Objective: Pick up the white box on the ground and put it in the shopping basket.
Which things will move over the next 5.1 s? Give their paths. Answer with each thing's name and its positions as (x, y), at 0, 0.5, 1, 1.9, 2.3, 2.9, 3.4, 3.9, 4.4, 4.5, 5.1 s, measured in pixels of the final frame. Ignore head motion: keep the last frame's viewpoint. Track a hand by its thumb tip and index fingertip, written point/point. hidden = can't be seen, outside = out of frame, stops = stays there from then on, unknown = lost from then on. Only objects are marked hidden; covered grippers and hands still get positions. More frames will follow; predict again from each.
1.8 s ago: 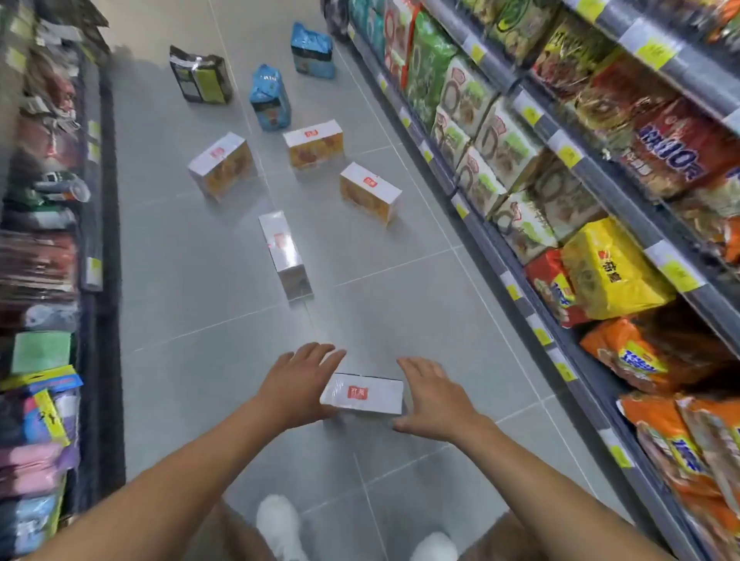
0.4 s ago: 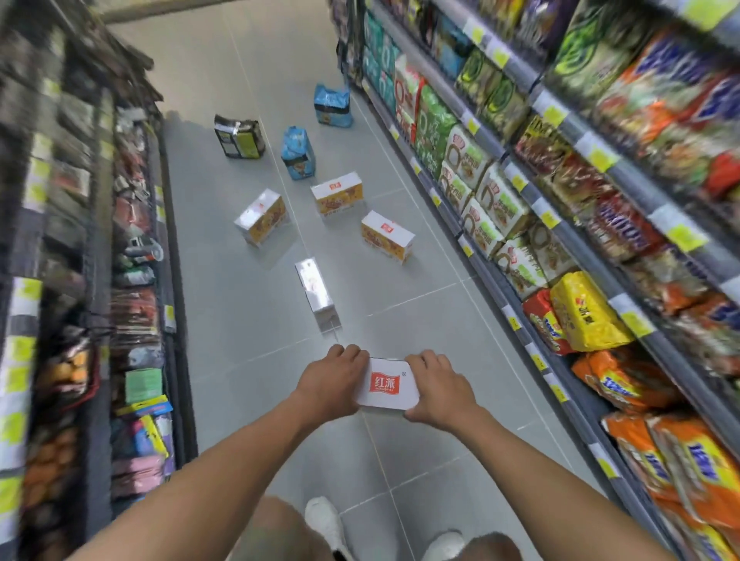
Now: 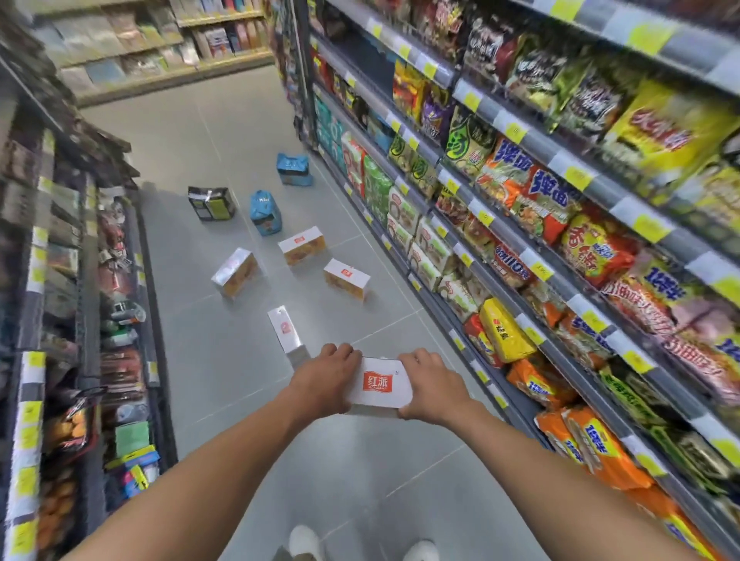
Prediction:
white and yellow box with red logo: (378, 384) (489, 395) outside outside hidden hidden outside outside outside outside outside
left hand: (352, 397)/(357, 356) (465, 400)/(491, 351) outside unknown
right hand: (397, 411)/(398, 360) (513, 436)/(530, 387) outside unknown

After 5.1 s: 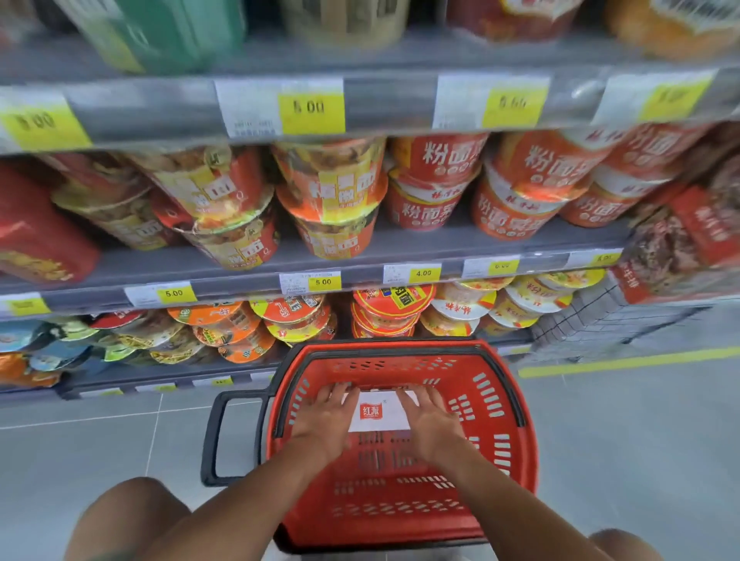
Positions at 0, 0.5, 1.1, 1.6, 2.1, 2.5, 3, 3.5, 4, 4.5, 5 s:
left hand: (347, 436)/(353, 380) (315, 460)/(324, 297) unknown
right hand: (402, 442)/(401, 384) (416, 450)/(448, 289) unknown

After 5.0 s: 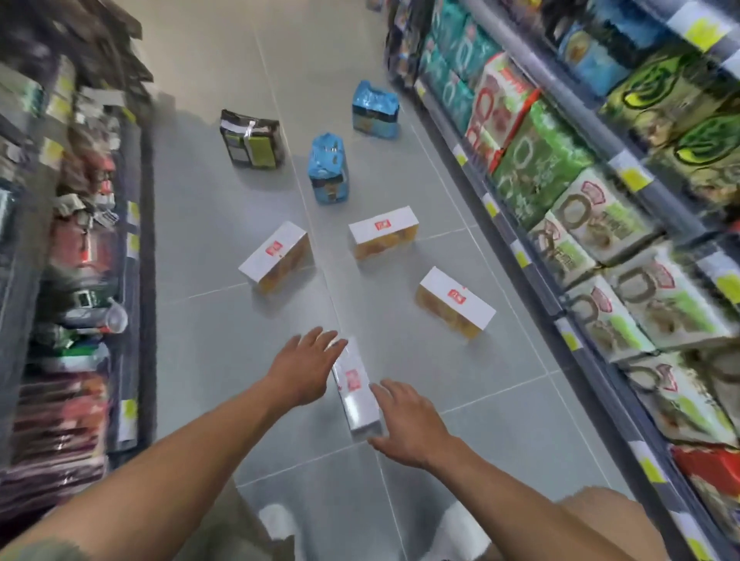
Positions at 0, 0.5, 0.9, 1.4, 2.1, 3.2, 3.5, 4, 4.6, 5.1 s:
white and yellow box with red logo: (355, 385) (354, 383) (364, 397) (362, 398) (392, 327) outside outside hidden hidden hidden
left hand: (314, 370)/(342, 335) (334, 383)/(345, 354) (331, 411)/(335, 374) (356, 416)/(347, 380) (385, 352)/(381, 272) outside outside unknown
right hand: (365, 437)/(372, 382) (359, 432)/(358, 404) (374, 417)/(380, 385) (375, 410)/(369, 374) (416, 353)/(422, 263) outside outside unknown

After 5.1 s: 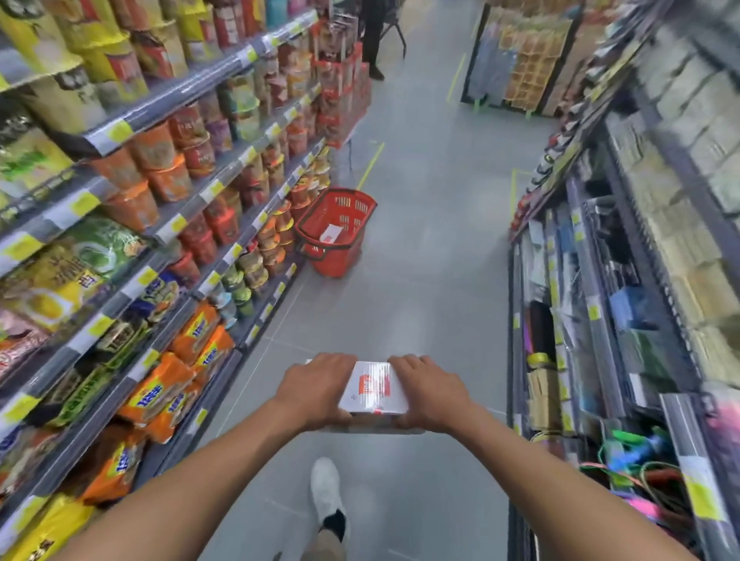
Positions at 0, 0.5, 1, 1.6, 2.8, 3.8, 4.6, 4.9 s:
white and yellow box with red logo: (373, 391) (382, 275) (422, 211) (418, 153) (346, 153) (341, 235) stops
left hand: (361, 416)/(356, 368) (368, 289)/(372, 256) (411, 219)/(412, 198) (415, 156)/(407, 145) (348, 162)/(328, 154) (341, 245)/(329, 237) (338, 217)/(322, 209) (329, 167)/(308, 163)
right hand: (381, 416)/(390, 361) (390, 296)/(400, 261) (426, 226)/(434, 201) (423, 163)/(423, 148) (355, 153)/(337, 147) (359, 231)/(346, 230) (343, 209)/(332, 202) (337, 166)/(324, 156)

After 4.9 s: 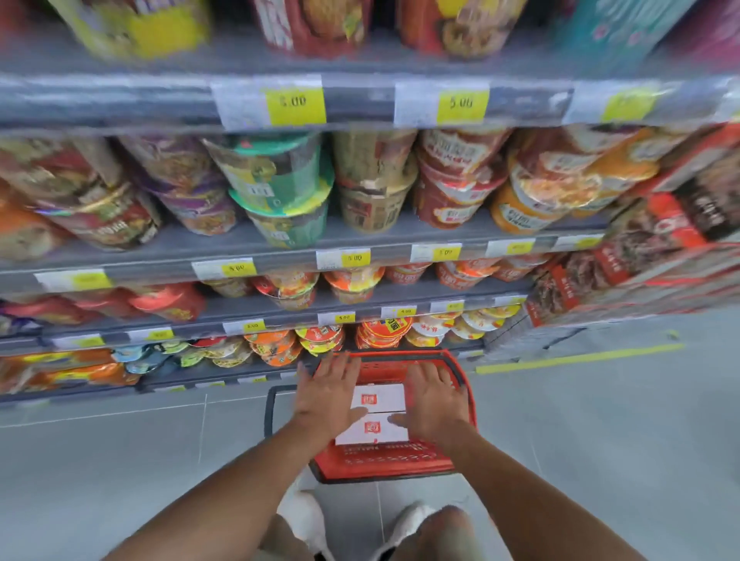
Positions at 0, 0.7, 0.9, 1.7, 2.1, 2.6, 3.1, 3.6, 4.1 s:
left hand: (368, 403)/(356, 349) (258, 321)/(156, 192) (152, 378)/outside unknown
right hand: (387, 415)/(411, 363) (308, 317)/(350, 111) (200, 368)/(232, 107) unknown

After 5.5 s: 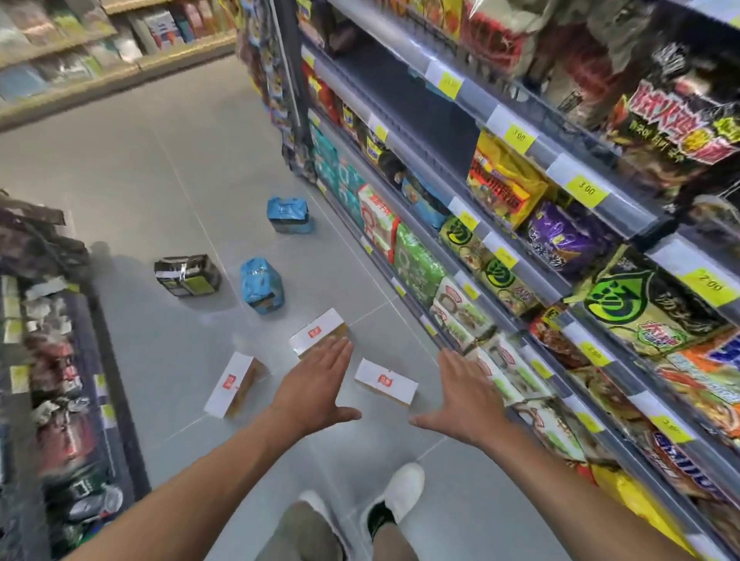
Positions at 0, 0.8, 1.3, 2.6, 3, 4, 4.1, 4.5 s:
white and yellow box with red logo: (385, 383) (385, 383) (386, 382) (401, 330) (441, 329) (565, 549) outside outside
left hand: (366, 406)/(351, 333) (367, 383)/(373, 343) (372, 386)/(381, 356) (387, 327)/(394, 281) (422, 327)/(439, 278) (549, 526)/(612, 522) outside outside
right hand: (407, 413)/(443, 343) (388, 394)/(412, 360) (385, 398)/(403, 367) (410, 348)/(429, 308) (450, 356)/(476, 310) outside outside outside

